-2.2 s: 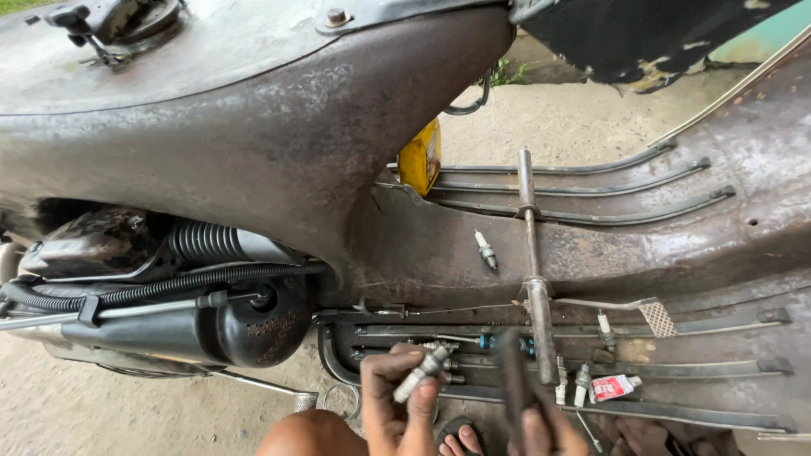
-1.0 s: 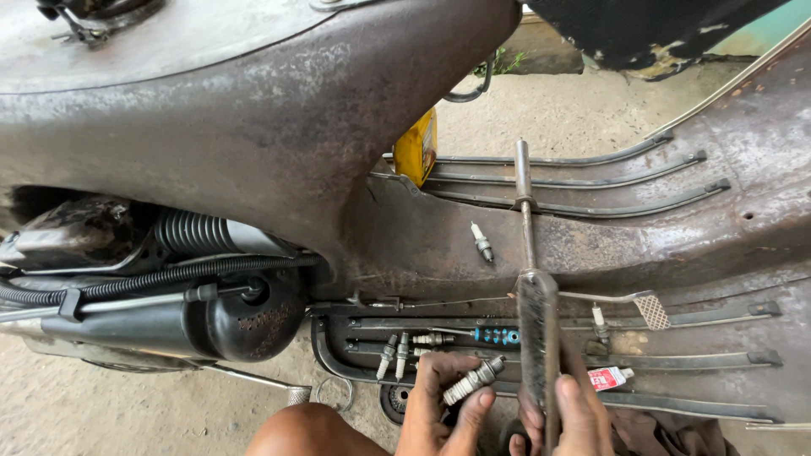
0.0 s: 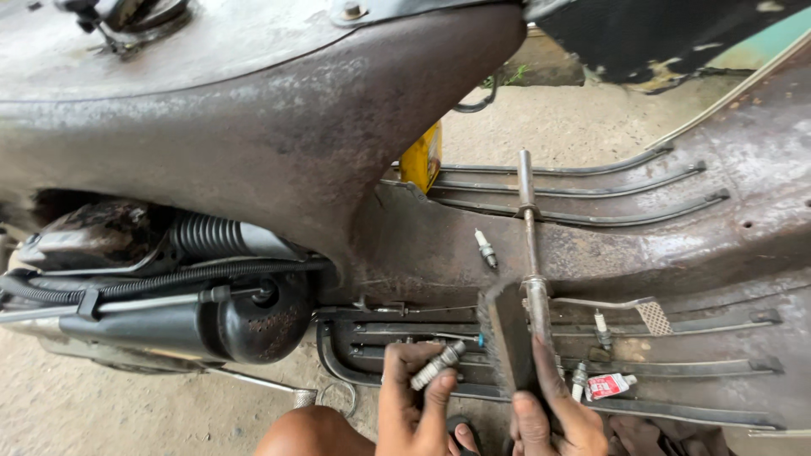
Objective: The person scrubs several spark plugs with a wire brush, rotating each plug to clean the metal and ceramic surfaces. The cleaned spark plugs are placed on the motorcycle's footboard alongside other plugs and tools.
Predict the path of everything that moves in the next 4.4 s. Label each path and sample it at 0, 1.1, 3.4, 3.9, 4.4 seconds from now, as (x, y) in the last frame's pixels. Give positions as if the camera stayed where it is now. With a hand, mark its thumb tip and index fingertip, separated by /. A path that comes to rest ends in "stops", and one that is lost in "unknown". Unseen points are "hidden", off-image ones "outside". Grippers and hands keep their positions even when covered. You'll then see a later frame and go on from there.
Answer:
white ceramic spark plug: (437, 365) (444, 368) (414, 372) (407, 370) (402, 368)
wire brush: (509, 345) (507, 339) (495, 357) hidden hidden
left hand: (446, 375)/(440, 354) (452, 381)/(446, 358) (418, 387)/(417, 366) (411, 381)/(408, 359) (407, 375)/(402, 359)
right hand: (520, 397)/(539, 348) (516, 392)/(536, 341) (482, 382)/(500, 322) unknown

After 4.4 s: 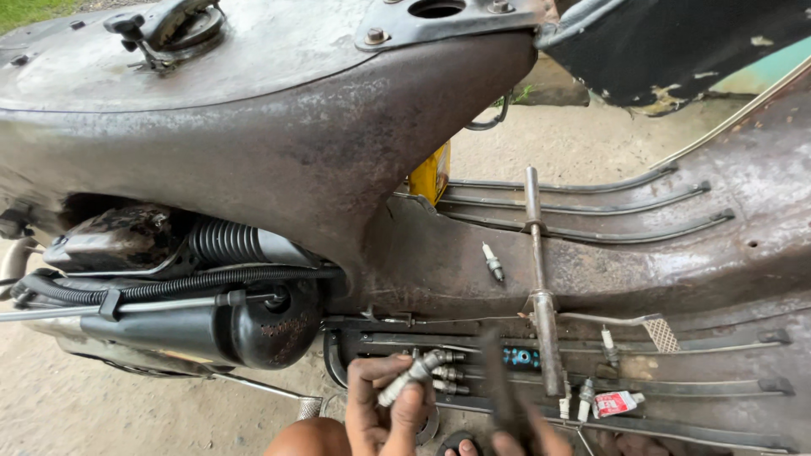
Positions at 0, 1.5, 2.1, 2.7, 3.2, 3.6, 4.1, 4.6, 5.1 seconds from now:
white ceramic spark plug: (411, 376) (455, 383) (442, 383) (441, 384) (455, 391) (468, 406) (465, 398) (467, 396) (463, 386)
wire brush: hidden hidden (499, 352) (471, 338) (557, 354) (544, 353) (522, 346) (505, 363) (499, 371)
left hand: (415, 384)/(411, 368) (462, 392)/(458, 372) (451, 394)/(445, 374) (449, 394)/(445, 377) (461, 395)/(458, 382) (483, 420)/(475, 390) (485, 415)/(472, 383) (480, 408)/(469, 383) (478, 399)/(468, 377)

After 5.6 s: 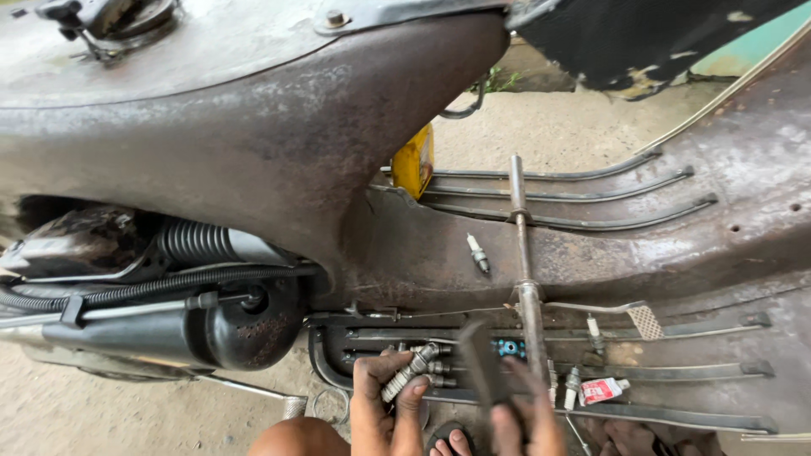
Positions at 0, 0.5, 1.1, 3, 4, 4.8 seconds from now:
white ceramic spark plug: (409, 372) (397, 383) (460, 404) (402, 386) (410, 377) (434, 397)
wire brush: (485, 370) (488, 371) (532, 354) (493, 390) (476, 388) (473, 383)
left hand: (421, 381)/(412, 363) (409, 391)/(399, 368) (479, 418)/(468, 394) (374, 385)/(401, 374) (384, 367)/(413, 369) (406, 384)/(427, 386)
right hand: (499, 407)/(513, 363) (483, 413)/(490, 368) (492, 402)/(480, 378) (518, 424)/(503, 379) (490, 417)/(492, 364) (485, 421)/(495, 361)

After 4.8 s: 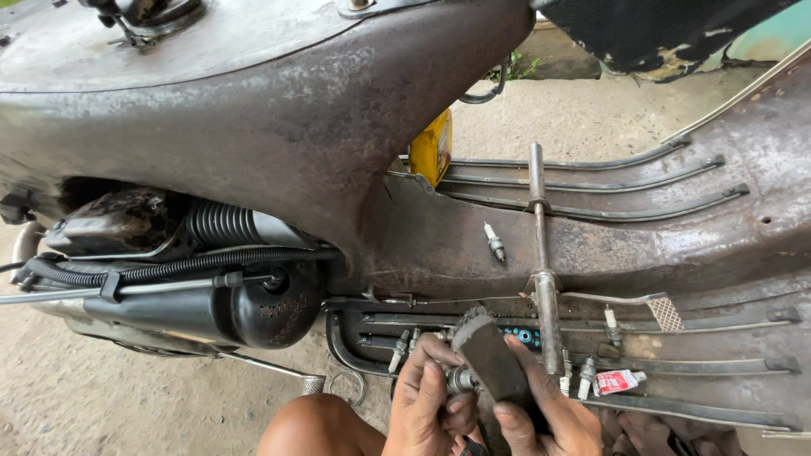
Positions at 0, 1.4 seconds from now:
white ceramic spark plug: (457, 379) (475, 381)
wire brush: (497, 367) (532, 340)
left hand: (431, 365)/(451, 368) (481, 373)/(481, 378)
right hand: (508, 404)/(519, 347) (544, 386)/(546, 339)

